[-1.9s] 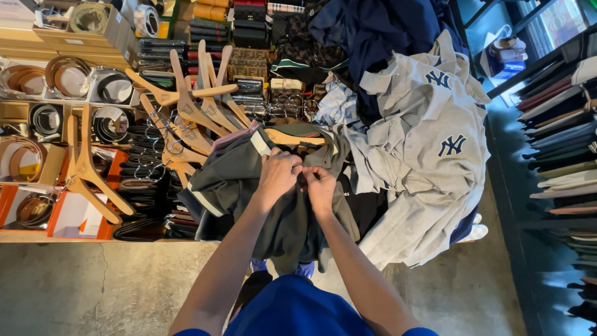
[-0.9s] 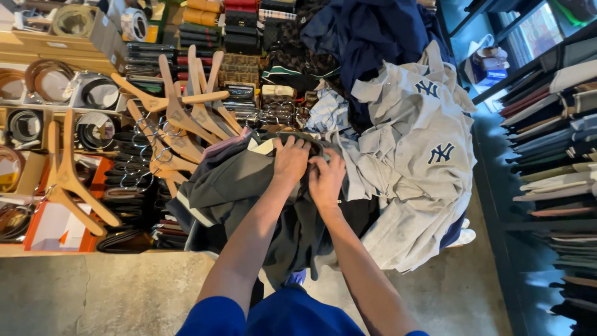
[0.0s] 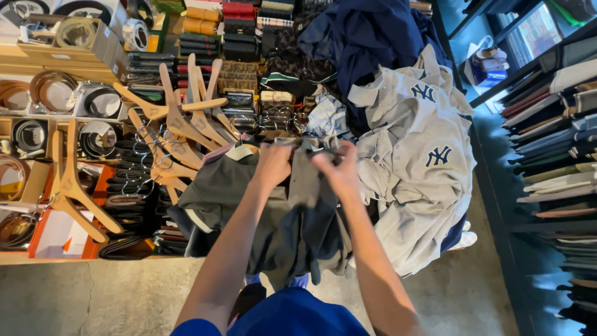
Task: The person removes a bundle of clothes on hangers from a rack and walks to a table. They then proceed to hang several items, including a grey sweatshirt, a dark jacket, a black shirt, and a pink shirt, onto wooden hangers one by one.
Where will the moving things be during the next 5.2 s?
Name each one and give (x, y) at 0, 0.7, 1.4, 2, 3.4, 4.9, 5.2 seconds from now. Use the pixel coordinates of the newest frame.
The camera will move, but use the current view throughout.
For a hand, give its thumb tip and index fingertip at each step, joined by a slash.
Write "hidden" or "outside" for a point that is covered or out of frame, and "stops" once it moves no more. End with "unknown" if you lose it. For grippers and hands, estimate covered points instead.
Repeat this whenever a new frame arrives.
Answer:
olive polo shirt with cream trim: (275, 207) (267, 216) (278, 219) (276, 210) (261, 215) (426, 146) (426, 146)
black polo shirt with white collar: hidden hidden hidden hidden (344, 223) (285, 208) (280, 210)
wooden hanger: hidden (292, 156) (314, 146) (161, 151) (67, 191) stops
left hand: (289, 160)/(297, 152) (317, 163)/(322, 150) (308, 161)/(310, 155) (166, 167)/(166, 165) (238, 180)/(239, 169) (304, 168)/(310, 165) (302, 176)/(301, 171)
right hand: (318, 159)/(342, 142) (317, 157)/(321, 145) (413, 122)/(410, 114) (160, 168)/(155, 147) (267, 175)/(266, 161) (345, 165)/(349, 161) (311, 179)/(309, 185)

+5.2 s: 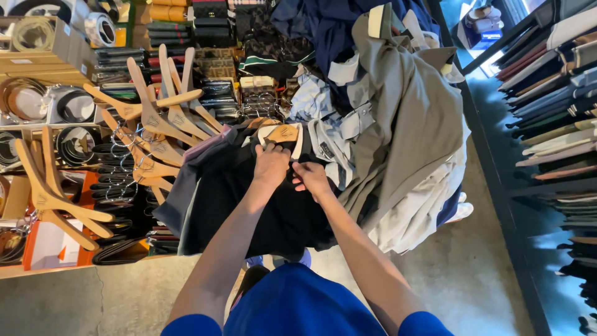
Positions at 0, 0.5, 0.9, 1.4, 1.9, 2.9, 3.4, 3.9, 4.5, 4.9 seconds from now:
black polo shirt with white collar: (266, 198) (268, 197) (272, 198) (270, 200) (270, 200) (261, 200) (256, 204) (252, 205) (256, 204) (252, 208)
wooden hanger: (284, 133) (284, 133) (284, 133) (284, 133) (284, 133) (253, 117) (243, 152) (237, 160) (263, 157) (246, 143)
left hand: (284, 162)/(283, 157) (291, 171)/(289, 168) (295, 164)/(294, 163) (287, 159)/(290, 158) (292, 183)/(290, 178) (239, 134)/(238, 115) (241, 168)/(232, 152) (265, 168)/(265, 163) (293, 161)/(295, 155) (326, 144)/(336, 134)
right hand: (295, 164)/(293, 170) (298, 167)/(295, 170) (304, 168)/(303, 169) (311, 188)/(309, 188) (317, 168)/(315, 168) (303, 135)/(305, 142) (294, 153)/(304, 135) (297, 158)/(305, 144) (323, 148)/(322, 139) (275, 156)/(281, 128)

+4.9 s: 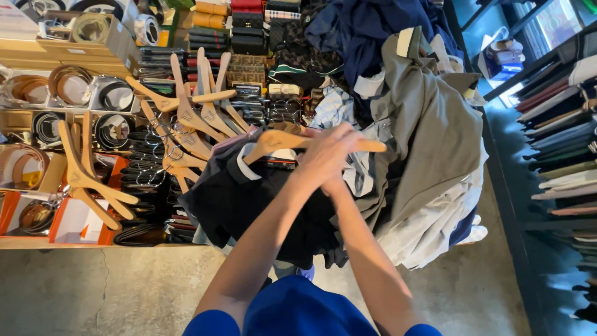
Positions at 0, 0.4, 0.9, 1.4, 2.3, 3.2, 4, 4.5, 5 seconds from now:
black polo shirt with white collar: (271, 205) (265, 213) (280, 195) (280, 195) (282, 200) (463, 135) (436, 133) stops
pale sage polo shirt: (232, 178) (232, 178) (232, 178) (232, 178) (232, 178) (232, 178) (282, 197) (282, 197) (287, 199)
wooden hanger: (275, 141) (336, 122) (189, 134) (113, 158) (89, 157) stops
left hand: (351, 147)/(362, 138) (304, 148)/(297, 130) (183, 156)/(175, 149) (101, 161)/(90, 158) (281, 167)/(281, 151) (480, 93)/(458, 67) (292, 167)/(294, 164) (309, 171)/(307, 170) (308, 170)/(300, 174)
right hand: (301, 156)/(309, 130) (356, 119)/(346, 117) (178, 149)/(177, 142) (110, 161)/(110, 149) (278, 165)/(295, 132) (513, 74)/(587, 23) (308, 169)/(307, 176) (316, 174)/(314, 175) (331, 178)/(331, 178)

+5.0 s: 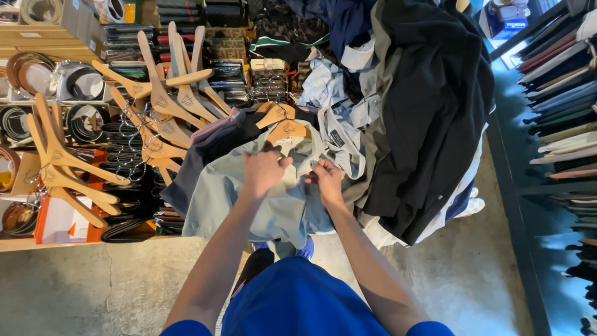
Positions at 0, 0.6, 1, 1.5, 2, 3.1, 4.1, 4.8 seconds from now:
pale sage polo shirt: (266, 191) (269, 189) (251, 181) (246, 194) (254, 194) (234, 204) (227, 181) (245, 194)
wooden hanger: (288, 129) (298, 127) (238, 110) (239, 147) (254, 143) (312, 107) (59, 153) (66, 139)
left hand: (289, 159)/(280, 162) (290, 140)/(286, 126) (221, 130)/(207, 113) (248, 157)/(247, 148) (256, 149)/(260, 145) (270, 146)/(258, 125) (82, 170)/(55, 161) (218, 167)/(214, 156)
right hand: (315, 164)/(314, 165) (315, 153)/(340, 139) (243, 122)/(243, 99) (282, 156)/(275, 141) (304, 151)/(293, 135) (308, 112)/(300, 105) (89, 172)/(80, 154) (222, 160)/(225, 151)

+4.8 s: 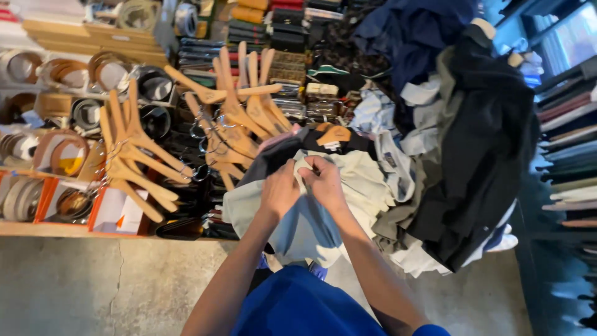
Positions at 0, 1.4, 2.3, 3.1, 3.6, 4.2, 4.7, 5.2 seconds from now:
pale sage polo shirt: (308, 205) (473, 162) stops
plain black polo shirt: (312, 147) (312, 147) (326, 196) (329, 200) (330, 204) (328, 203) (337, 205) (336, 198)
wooden hanger: (336, 135) (336, 135) (336, 135) (336, 135) (336, 135) (336, 135) (336, 135) (346, 147)
left hand: (295, 177)/(293, 166) (439, 162)/(441, 147) (336, 166)/(334, 163) (343, 171)/(338, 169) (351, 182)/(348, 179) (348, 181)/(348, 183) (342, 170)/(337, 172) (338, 156)/(339, 146)
right hand: (300, 171)/(301, 163) (451, 155)/(457, 142) (342, 165)/(338, 169) (359, 170)/(355, 174) (356, 180)/(356, 182) (348, 180)/(347, 186) (368, 172)/(370, 166) (360, 168)/(369, 147)

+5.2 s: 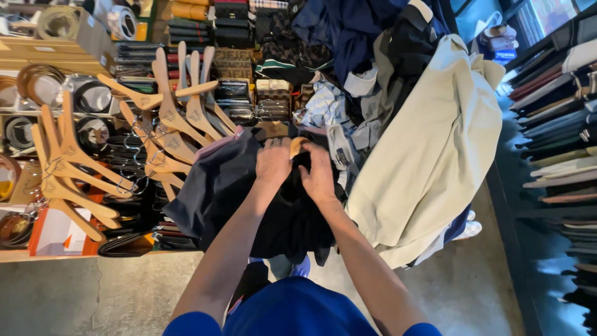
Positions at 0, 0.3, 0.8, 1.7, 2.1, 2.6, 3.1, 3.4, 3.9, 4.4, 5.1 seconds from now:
plain black polo shirt: (280, 201) (279, 200) (268, 222) (245, 211) (245, 191) (245, 191) (252, 194) (267, 201) (372, 190) (421, 138) (421, 138)
wooden hanger: (297, 146) (296, 112) (238, 145) (209, 110) (84, 158) (96, 164) stops
left hand: (283, 156)/(282, 146) (282, 132)/(284, 110) (242, 162)/(229, 144) (205, 121)/(200, 126) (62, 160)/(74, 164) (106, 156)/(79, 147) (234, 181)/(220, 138) (285, 152)/(287, 134) (401, 168)/(394, 151) (405, 119)/(404, 107) (273, 150)/(276, 139)
right hand: (301, 168)/(306, 146) (309, 121)/(307, 90) (322, 145)/(312, 120) (199, 131)/(196, 116) (125, 165)/(120, 145) (122, 160)/(119, 145) (233, 161)/(242, 156) (274, 175)/(310, 128) (425, 161)/(444, 136) (414, 118)/(416, 105) (284, 150)/(285, 145)

